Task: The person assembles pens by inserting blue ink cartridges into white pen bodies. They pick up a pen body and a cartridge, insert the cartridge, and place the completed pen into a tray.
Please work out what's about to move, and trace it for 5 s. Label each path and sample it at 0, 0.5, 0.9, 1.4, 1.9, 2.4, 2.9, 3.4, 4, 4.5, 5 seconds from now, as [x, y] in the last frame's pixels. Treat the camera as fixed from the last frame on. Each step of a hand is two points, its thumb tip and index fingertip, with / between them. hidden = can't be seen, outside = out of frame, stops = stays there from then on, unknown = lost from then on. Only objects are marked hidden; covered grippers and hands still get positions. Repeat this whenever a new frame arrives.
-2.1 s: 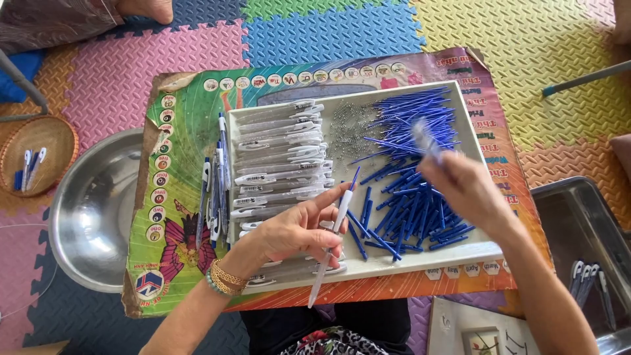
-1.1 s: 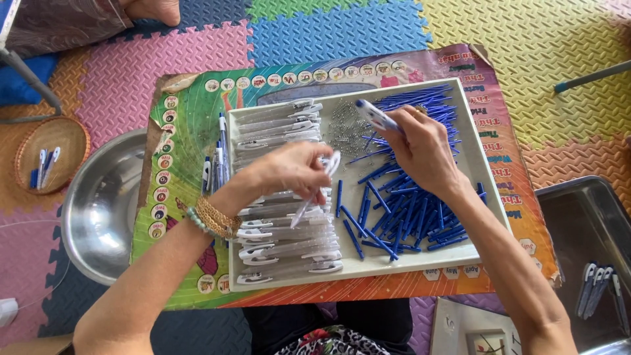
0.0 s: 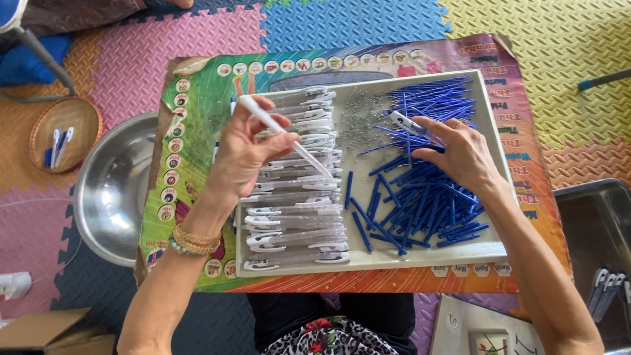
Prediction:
white and blue retractable pen: [419, 131] [382, 144] [372, 160] [371, 166] [407, 135] [450, 124] [389, 152] [441, 109] [414, 126] [391, 150] [394, 159]
clear and white pen body: [286, 136] [269, 146] [274, 151] [288, 138] [288, 138] [288, 138] [288, 138] hidden hidden hidden hidden
clear and white pen body: [210, 184] [210, 184] [210, 184] [210, 184] [210, 184] [215, 181] [215, 178] [181, 165] [313, 173] [301, 169] [299, 175]
left hand: [295, 134]/[273, 105] [278, 140]/[257, 130] [264, 143]/[248, 124] [268, 153]/[270, 142] [224, 160]/[221, 152] [220, 169]/[216, 156] [217, 182]/[216, 160] [189, 169]/[186, 144] [326, 178]/[325, 140] [324, 178]/[321, 148] [327, 182]/[324, 154]
right hand: [416, 153]/[419, 120] [391, 154]/[379, 128] [389, 160]/[364, 150] [375, 167]/[367, 165] [419, 137]/[419, 134] [451, 132]/[453, 124] [399, 150]/[392, 147] [432, 122]/[444, 137] [347, 143]/[345, 131] [327, 163]/[330, 153] [325, 168]/[328, 157]

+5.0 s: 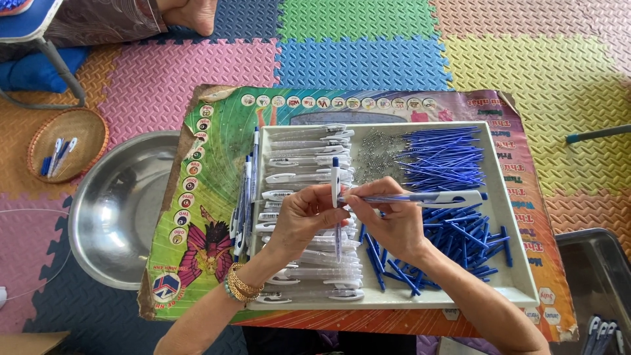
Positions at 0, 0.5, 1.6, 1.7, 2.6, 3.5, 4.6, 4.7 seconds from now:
white and blue retractable pen: [416, 198] [374, 264] [417, 201] [418, 207] [411, 184] [502, 145] [453, 152] [453, 154]
clear and white pen body: [336, 210] [336, 214] [331, 262] [326, 254] [342, 190] [318, 168] [307, 165] [311, 174]
left hand: [349, 215]/[346, 188] [347, 210]/[346, 193] [348, 253]/[367, 205] [346, 241]/[365, 203] [349, 190]/[358, 198] [330, 172]/[339, 175] [295, 149]/[270, 125] [280, 137]/[259, 121]
right hand: [348, 201]/[352, 192] [343, 218]/[342, 220] [414, 219]/[425, 230] [417, 223]/[422, 225] [391, 187]/[370, 186] [477, 148]/[466, 161] [450, 161]/[449, 160] [449, 162]/[447, 162]

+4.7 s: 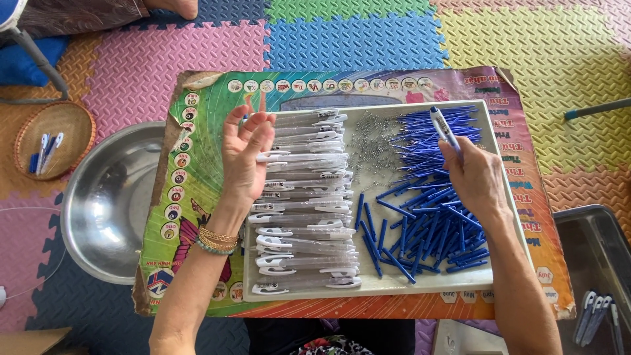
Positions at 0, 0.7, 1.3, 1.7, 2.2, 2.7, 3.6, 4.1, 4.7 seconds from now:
white and blue retractable pen: [449, 134] [451, 142] [490, 142] [495, 151] [368, 139] [462, 165] [440, 202] [473, 176] [477, 112]
clear and white pen body: hidden [236, 186] [236, 196] [295, 162] [346, 140] [359, 168] [360, 174] [368, 185] [367, 225]
blue plastic pen plunger: hidden hidden hidden [263, 101] [341, 92] [358, 112] [364, 116] [390, 134] [414, 152]
left hand: [268, 124]/[245, 107] [241, 183]/[233, 168] [225, 180]/[235, 163] [289, 152]/[290, 117] [362, 156]/[363, 120] [368, 169]/[374, 139] [371, 174]/[371, 150] [379, 193]/[386, 155] [378, 229]/[400, 170]
right hand: [444, 143]/[442, 143] [441, 147]/[433, 154] [465, 143]/[444, 155] [415, 156]/[411, 165] [355, 180]/[363, 188] [376, 163]/[386, 152] [368, 168]/[375, 167] [423, 133]/[407, 120] [448, 111]/[428, 132]

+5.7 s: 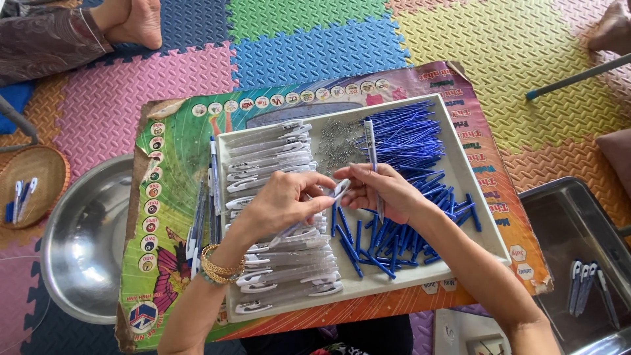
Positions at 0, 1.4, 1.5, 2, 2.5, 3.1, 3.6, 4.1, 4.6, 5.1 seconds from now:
white and blue retractable pen: [375, 168] [451, 125] [444, 127] [453, 117] [452, 113] [441, 120] stops
clear and white pen body: [308, 214] [268, 159] [275, 157] [321, 182] [255, 132] [267, 129] hidden hidden hidden hidden
left hand: [327, 206]/[338, 190] [276, 171]/[292, 155] [297, 170]/[305, 143] [341, 189]/[340, 170] [237, 135]/[212, 119] [279, 133]/[274, 121] [303, 124]/[299, 115] [299, 124]/[297, 112] [300, 124]/[294, 111] [307, 124]/[306, 117]
right hand: [354, 166]/[336, 175] [416, 129]/[410, 135] [407, 133]/[403, 141] [429, 117]/[423, 131] [429, 116]/[423, 118] [417, 122]/[410, 125] [420, 123]/[411, 123] [421, 123]/[412, 122] [416, 126]/[408, 128] [417, 126]/[407, 129]

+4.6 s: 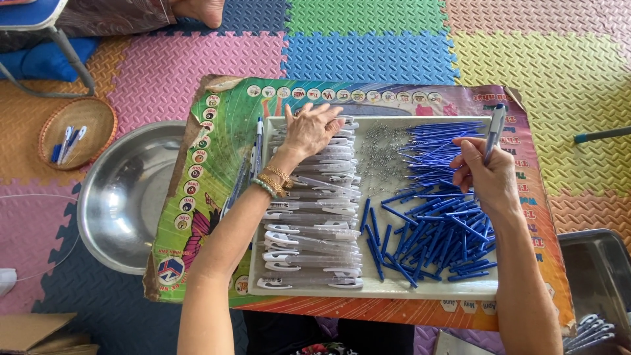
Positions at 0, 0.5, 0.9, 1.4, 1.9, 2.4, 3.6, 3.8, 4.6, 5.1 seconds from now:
white and blue retractable pen: [491, 143] [490, 143] [486, 146] [493, 149] [490, 147] [421, 151] [504, 201] [511, 208] [543, 258] [543, 263]
clear and white pen body: hidden hidden [234, 197] [229, 209] [221, 159] [354, 156] [388, 174] [389, 176] [403, 207] [400, 206]
blue plastic pen plunger: hidden hidden hidden [217, 258] hidden hidden [402, 123] [401, 126] [416, 157] [413, 153]
left hand: [346, 122]/[341, 109] [354, 123]/[352, 117] [246, 148]/[245, 138] [232, 205]/[227, 181] [227, 170]/[229, 163] [372, 166]/[364, 150] [392, 181]/[407, 149] [395, 186]/[406, 150] [403, 222]/[424, 193] [404, 225]/[419, 181]
right hand: [463, 144]/[454, 144] [464, 144]/[452, 146] [462, 144]/[451, 145] [471, 138]/[454, 141] [470, 137]/[447, 150] [402, 145]/[384, 144] [412, 171]/[428, 172] [412, 177]/[431, 178] [436, 219]/[458, 220] [426, 217]/[449, 217]

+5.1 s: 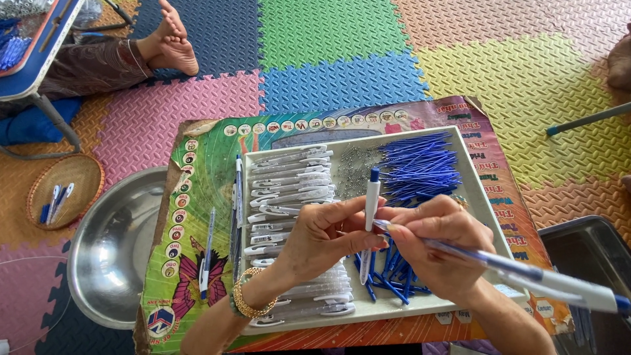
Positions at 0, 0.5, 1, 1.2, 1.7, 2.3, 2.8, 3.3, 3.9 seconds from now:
white and blue retractable pen: [503, 266] [505, 295] [477, 207] [454, 199] [448, 208] [455, 211] [454, 203] [527, 173] [445, 230]
clear and white pen body: [369, 227] [346, 191] [348, 213] [351, 211] [350, 213] [343, 212] [345, 210] [329, 205] [337, 207]
blue plastic pen plunger: [375, 175] [379, 152] [388, 170] [391, 178] [400, 197] [396, 197] [393, 197] [436, 174] hidden
left hand: [377, 244]/[385, 200] [351, 201]/[362, 170] [362, 224]/[374, 199] [360, 222]/[371, 202] [362, 224]/[371, 207] [353, 220]/[363, 202] [353, 217]/[364, 200] [343, 212]/[353, 190] [341, 213]/[353, 192]
right hand: [393, 235]/[414, 232] [426, 206]/[412, 217] [394, 190]/[384, 187] [392, 191]/[384, 189] [401, 188]/[399, 199] [398, 197]/[382, 197] [395, 191]/[384, 192] [470, 149]/[454, 175] [437, 237]/[433, 216]

